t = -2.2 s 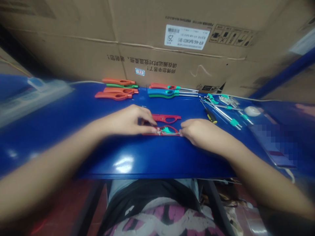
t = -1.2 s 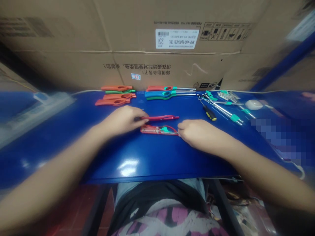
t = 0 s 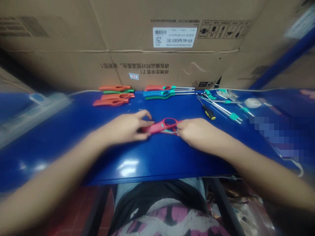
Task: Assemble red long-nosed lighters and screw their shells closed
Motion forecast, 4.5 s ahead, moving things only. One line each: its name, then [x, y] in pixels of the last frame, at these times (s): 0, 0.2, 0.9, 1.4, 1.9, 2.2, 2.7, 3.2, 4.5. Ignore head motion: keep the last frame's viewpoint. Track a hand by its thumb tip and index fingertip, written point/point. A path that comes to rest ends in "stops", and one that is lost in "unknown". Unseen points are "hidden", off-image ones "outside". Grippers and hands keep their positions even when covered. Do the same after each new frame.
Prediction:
green plastic trigger: [167, 131] [167, 131] [167, 129] [167, 127] [166, 125] [165, 126] [164, 126] stops
right hand: [181, 133]/[182, 136] [181, 133]/[182, 136] [182, 129]/[183, 133] [179, 131]/[182, 126] [176, 129]/[182, 127] [175, 132]/[181, 127] [175, 131]/[180, 127] [173, 131]/[179, 127] [168, 129]/[177, 129]

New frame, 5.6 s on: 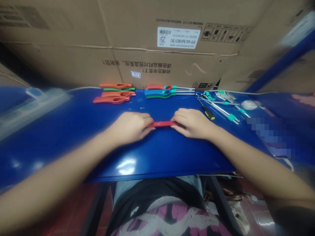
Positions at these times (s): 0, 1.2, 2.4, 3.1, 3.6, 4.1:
red lighter body with mechanism and metal nozzle: [160, 125] [161, 119] [161, 122] [162, 125] [162, 131] [162, 120]
red lighter shell cover: [160, 123] [161, 117] [161, 121] [162, 122] [162, 129] [162, 119]
left hand: [153, 128]/[148, 127] [157, 126]/[155, 122] [155, 126]/[156, 121] [163, 123]/[156, 131] [165, 136]/[159, 138] [156, 127]/[155, 125]
right hand: [172, 126]/[173, 124] [178, 121]/[180, 118] [175, 126]/[179, 122] [170, 131]/[166, 118] [172, 130]/[166, 126] [177, 122]/[173, 114]

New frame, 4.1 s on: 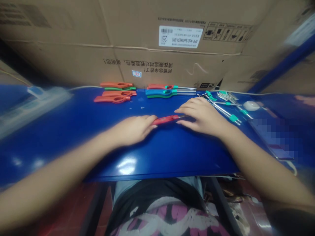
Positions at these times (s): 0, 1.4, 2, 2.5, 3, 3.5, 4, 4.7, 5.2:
red lighter body with mechanism and metal nozzle: [163, 121] [164, 124] [161, 128] [162, 129] [164, 127] [166, 128] [166, 129] [168, 126] [160, 121]
red lighter shell cover: [163, 119] [164, 125] [161, 127] [162, 127] [164, 129] [166, 131] [167, 132] [168, 129] [161, 130]
green plastic trigger: hidden [169, 126] [168, 125] [169, 124] [171, 126] [173, 128] [174, 130] [176, 129] [171, 128]
left hand: [157, 127]/[156, 125] [155, 128]/[158, 122] [158, 133]/[161, 127] [160, 133]/[162, 126] [164, 133]/[165, 127] [164, 135]/[165, 128] [163, 136]/[164, 131] [164, 134]/[164, 128] [157, 117]/[155, 123]
right hand: [177, 123]/[174, 114] [181, 125]/[179, 122] [172, 131]/[172, 128] [171, 129]/[174, 129] [175, 122]/[177, 127] [170, 133]/[175, 127] [171, 136]/[175, 128] [177, 136]/[176, 123] [183, 127]/[183, 121]

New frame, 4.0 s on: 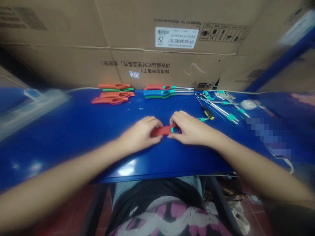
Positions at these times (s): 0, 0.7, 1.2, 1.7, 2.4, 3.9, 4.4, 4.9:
red lighter body with mechanism and metal nozzle: [164, 129] [166, 126] [158, 121] [158, 120] [158, 122] [159, 117] [159, 121] [160, 123]
left hand: [161, 136]/[162, 131] [162, 134]/[162, 128] [155, 118]/[153, 123] [153, 116]/[149, 124] [152, 119]/[155, 120] [154, 119]/[155, 117] [153, 117]/[152, 121] [154, 119]/[152, 123]
right hand: [169, 136]/[173, 128] [175, 136]/[174, 123] [181, 127]/[181, 121] [181, 121]/[184, 122] [178, 118]/[178, 117] [177, 119]/[177, 118] [180, 123]/[177, 123] [179, 133]/[175, 128]

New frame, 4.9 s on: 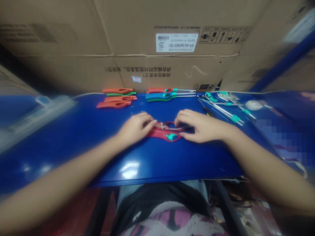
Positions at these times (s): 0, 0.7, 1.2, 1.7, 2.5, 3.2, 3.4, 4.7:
red lighter body with mechanism and metal nozzle: [162, 126] [162, 125] [161, 126] [161, 126] [166, 138] [167, 138] [166, 137] [164, 135]
red lighter shell cover: [162, 135] [162, 131] [172, 108] [170, 114] [166, 122] stops
green plastic trigger: [171, 137] [171, 130] [183, 104] [176, 113] stops
left hand: [156, 121]/[154, 126] [157, 122]/[157, 123] [152, 114]/[154, 117] [159, 130]/[158, 122] [163, 145]/[164, 138] [162, 142]/[161, 140] [162, 140]/[160, 139] [160, 137]/[159, 135]
right hand: [182, 136]/[178, 131] [178, 132]/[180, 132] [184, 100]/[190, 106] [181, 117]/[181, 112] [179, 119]/[179, 118] [192, 139]/[192, 138] [191, 138]/[192, 139] [187, 137]/[183, 132]

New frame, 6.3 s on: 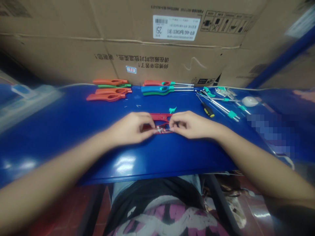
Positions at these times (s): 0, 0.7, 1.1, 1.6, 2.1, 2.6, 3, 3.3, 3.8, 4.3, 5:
green plastic trigger: [172, 110] [172, 110] [172, 110] [172, 110] [172, 110] [176, 111] [169, 123] [168, 126] [165, 128] [164, 128] [163, 128]
left hand: [155, 131]/[155, 131] [155, 131]/[154, 132] [154, 131]/[159, 129] [151, 131]/[161, 132] [152, 132]/[160, 129] stops
right hand: [173, 131]/[173, 132] [175, 131]/[172, 132] [174, 131]/[172, 132] [175, 130]/[173, 132] [172, 129]/[171, 129] [182, 112]/[180, 112] [176, 123]/[175, 125] [175, 125]/[176, 128] [172, 129]/[172, 129] [169, 129]/[171, 130] [168, 129]/[170, 130]

